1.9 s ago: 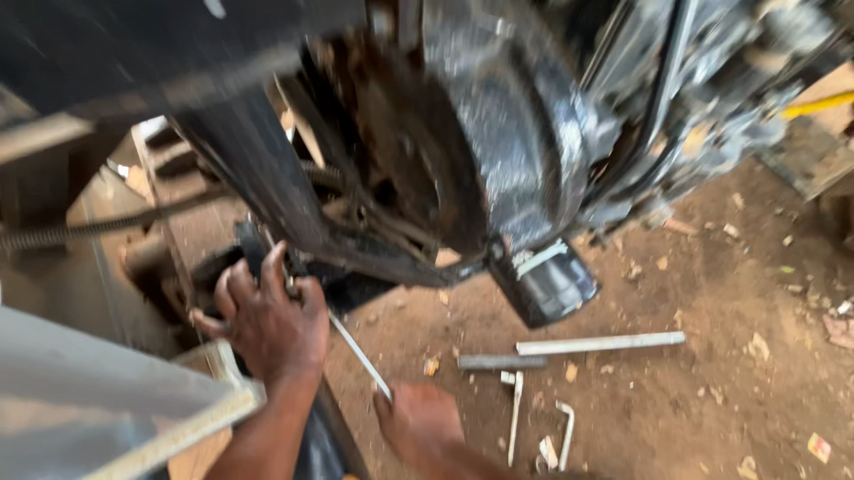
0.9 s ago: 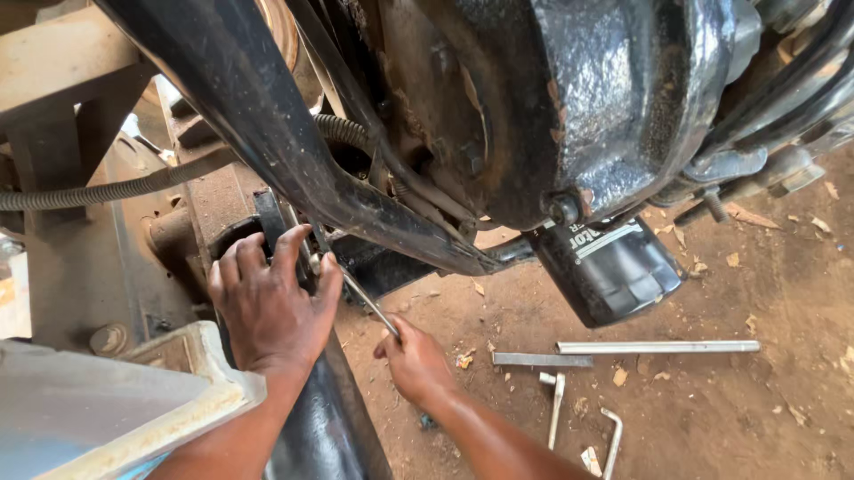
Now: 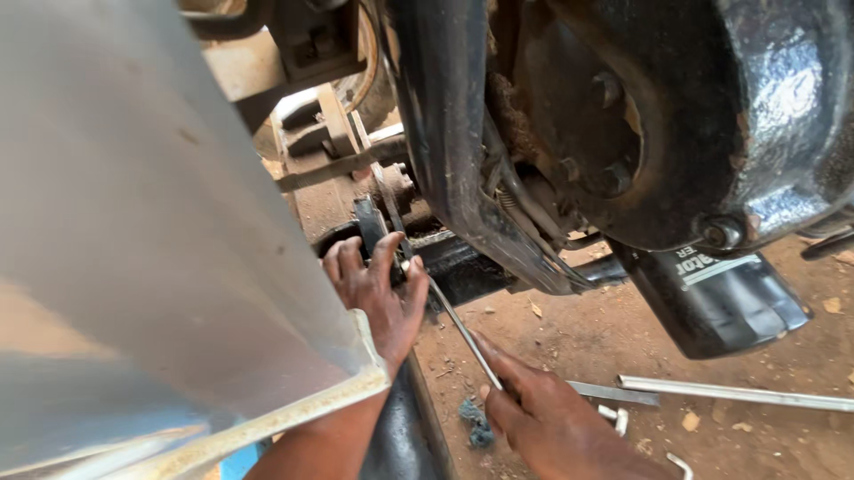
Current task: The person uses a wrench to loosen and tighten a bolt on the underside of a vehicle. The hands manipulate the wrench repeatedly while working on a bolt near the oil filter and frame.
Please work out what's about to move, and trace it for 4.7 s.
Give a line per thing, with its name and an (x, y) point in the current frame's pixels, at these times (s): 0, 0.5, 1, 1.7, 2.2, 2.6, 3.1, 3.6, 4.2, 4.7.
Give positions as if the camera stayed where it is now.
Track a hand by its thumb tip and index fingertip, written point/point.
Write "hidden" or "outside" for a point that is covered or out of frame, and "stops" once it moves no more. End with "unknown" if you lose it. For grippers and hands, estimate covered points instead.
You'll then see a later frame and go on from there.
silver offset ring wrench: (479, 357) (454, 315) (485, 360) (476, 354) (449, 319) (480, 338) (480, 361) (489, 350) (479, 357) (451, 325)
left hand: (414, 263)/(389, 234) (424, 275)/(402, 241) (431, 272)/(403, 240) (419, 267)/(399, 245) (421, 272)/(396, 246) (427, 271)/(395, 244) (418, 267)/(394, 242) (407, 264)/(398, 237) (405, 276)/(397, 248) (413, 279)/(399, 251)
right hand: (478, 384)/(470, 327) (465, 342)/(469, 338) (489, 394)/(493, 346) (475, 377)/(468, 325) (455, 340)/(463, 339) (479, 364)/(482, 334) (485, 387)/(481, 331) (502, 400)/(502, 349) (473, 375)/(463, 324) (454, 347)/(463, 347)

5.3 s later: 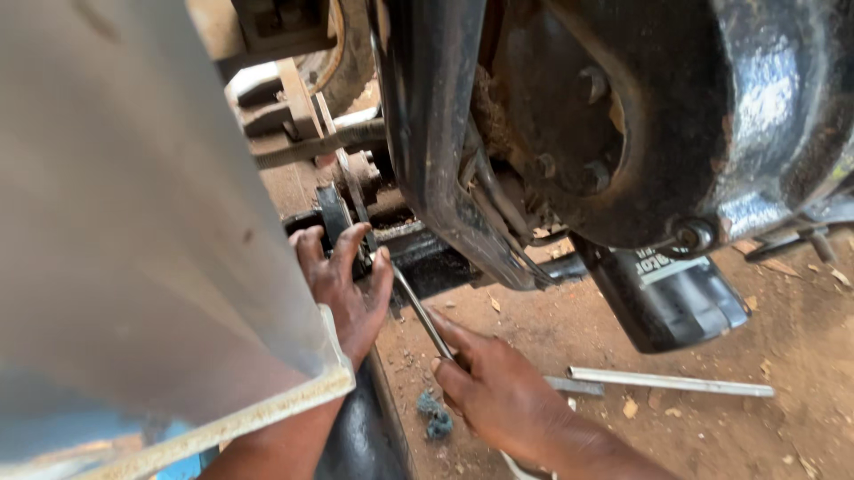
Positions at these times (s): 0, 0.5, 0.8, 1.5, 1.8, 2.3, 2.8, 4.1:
silver offset ring wrench: (442, 347) (431, 345) (455, 333) (443, 330) (444, 345) (396, 391) (434, 323) (459, 377)
left hand: (380, 256)/(355, 225) (377, 248)/(364, 222) (378, 244)/(360, 212) (385, 235)/(360, 211) (366, 234)/(352, 215) (376, 250)/(359, 226) (366, 258)/(361, 240) (433, 278)/(416, 266)
right hand: (435, 366)/(437, 308) (432, 367)/(437, 320) (454, 357)/(459, 360) (436, 355)/(440, 300) (435, 352)/(428, 280) (390, 392)/(410, 306) (433, 355)/(424, 294) (461, 325)/(455, 363)

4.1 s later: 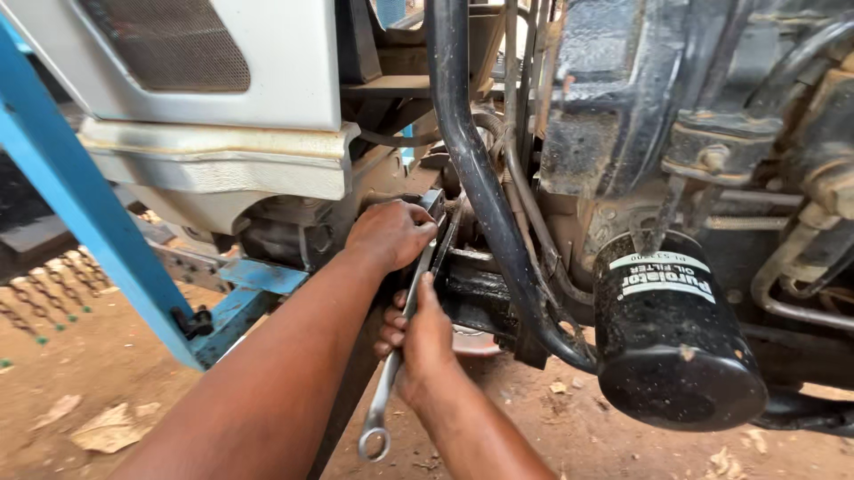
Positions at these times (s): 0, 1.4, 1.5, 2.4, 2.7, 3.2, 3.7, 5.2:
silver offset ring wrench: (402, 327) (412, 284) (403, 296) (391, 320) (391, 306) (388, 311) (373, 314) (420, 298)
left hand: (432, 231)/(429, 225) (408, 187)/(393, 193) (414, 188)/(394, 185) (413, 204)/(392, 182) (412, 199)/(388, 187) (410, 214)/(389, 188) (412, 218)/(398, 197) (412, 209)/(397, 200)
right hand: (431, 281)/(406, 308) (426, 288)/(408, 320) (415, 271)/(393, 303) (410, 264)/(387, 287) (411, 261)/(387, 291) (409, 267)/(384, 294) (401, 268)/(371, 293) (427, 297)/(402, 334)

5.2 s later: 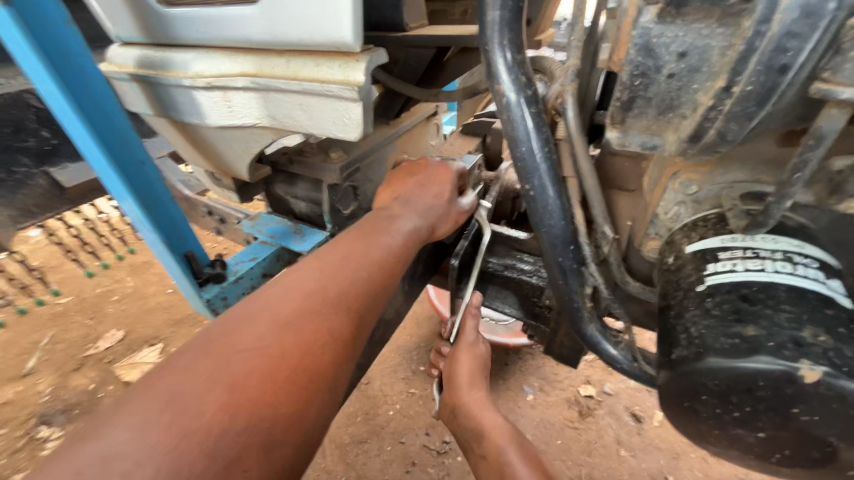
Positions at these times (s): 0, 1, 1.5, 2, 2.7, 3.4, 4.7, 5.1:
silver offset ring wrench: (467, 296) (433, 302) (450, 289) (482, 301) (425, 303) (456, 285) (470, 279) (412, 298)
left hand: (473, 200)/(458, 190) (465, 204)/(449, 191) (475, 212)/(457, 195) (465, 210)/(453, 193) (476, 208)/(455, 192) (477, 212)/(456, 190) (464, 219)/(441, 197) (470, 210)/(451, 190)
right hand: (475, 296)/(444, 331) (447, 287)/(413, 324) (460, 294)/(431, 333) (494, 307)/(476, 348) (449, 284)/(412, 318) (467, 289)/(444, 330) (477, 286)/(463, 329) (435, 286)/(400, 322)

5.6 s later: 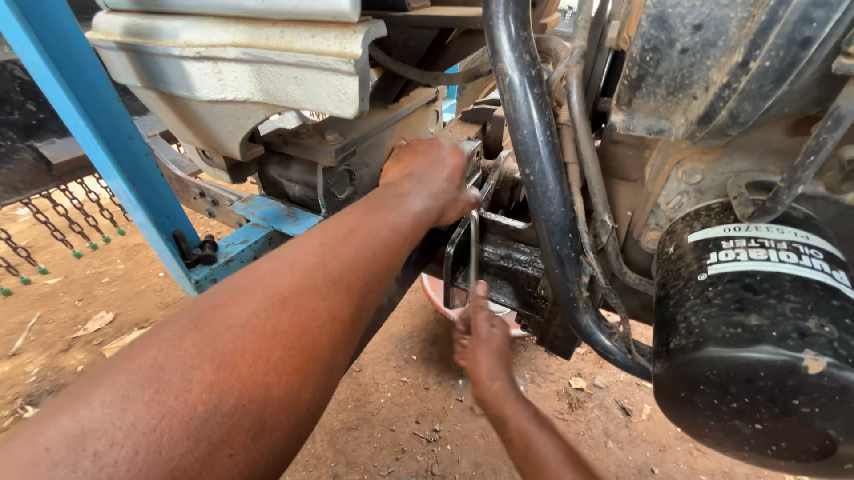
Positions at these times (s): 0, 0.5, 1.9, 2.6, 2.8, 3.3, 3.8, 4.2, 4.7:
silver offset ring wrench: (474, 280) (408, 276) (413, 282) (453, 292) (441, 281) (411, 283) (452, 285) (452, 275) (416, 282)
left hand: (475, 203)/(450, 182) (477, 198)/(452, 181) (475, 195)/(453, 177) (478, 164)/(458, 167) (478, 188)/(454, 173) (477, 190)/(450, 174) (467, 191)/(448, 174) (473, 194)/(454, 178) (467, 188)/(453, 174)
right hand: (483, 288)/(462, 330) (434, 260)/(401, 285) (435, 265)/(396, 290) (460, 295)/(431, 334) (454, 280)/(423, 311) (430, 259)/(389, 289) (465, 291)/(437, 330) (459, 288)/(435, 328) (431, 277)/(390, 306)

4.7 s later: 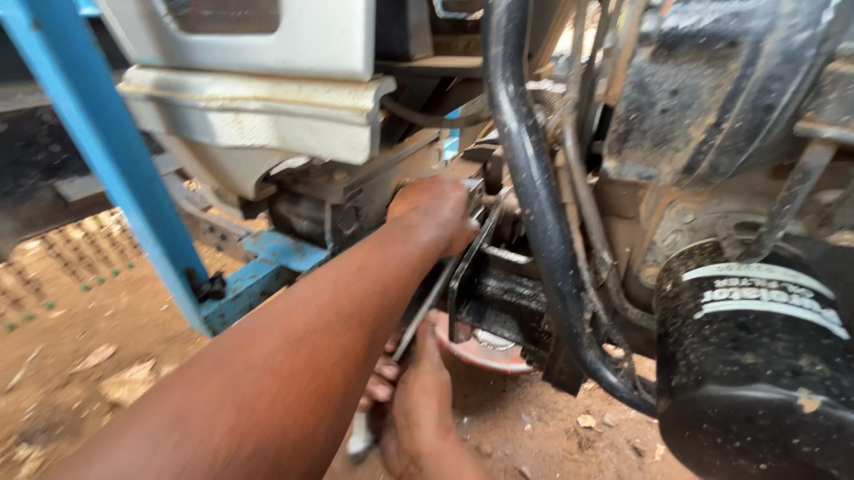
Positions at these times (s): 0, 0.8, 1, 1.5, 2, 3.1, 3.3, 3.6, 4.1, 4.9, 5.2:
silver offset ring wrench: (416, 320) (405, 323) (435, 318) (483, 318) (433, 315) (440, 313) (435, 320) (431, 322) (394, 319) (463, 318) (469, 312)
left hand: (466, 229)/(453, 216) (475, 244)/(456, 224) (474, 240)/(456, 222) (484, 210)/(463, 216) (486, 230)/(458, 217) (481, 224)/(458, 216) (481, 223)/(456, 215) (479, 226)/(457, 218) (475, 236)/(453, 221) stops
right hand: (431, 315)/(391, 344) (424, 317)/(382, 355) (443, 335)/(404, 365) (489, 334)/(449, 369) (441, 317)/(399, 360) (449, 314)/(413, 351) (441, 325)/(401, 367) (441, 322)/(400, 362) (420, 296)/(362, 287) (470, 343)/(446, 384) (479, 338)/(460, 376)

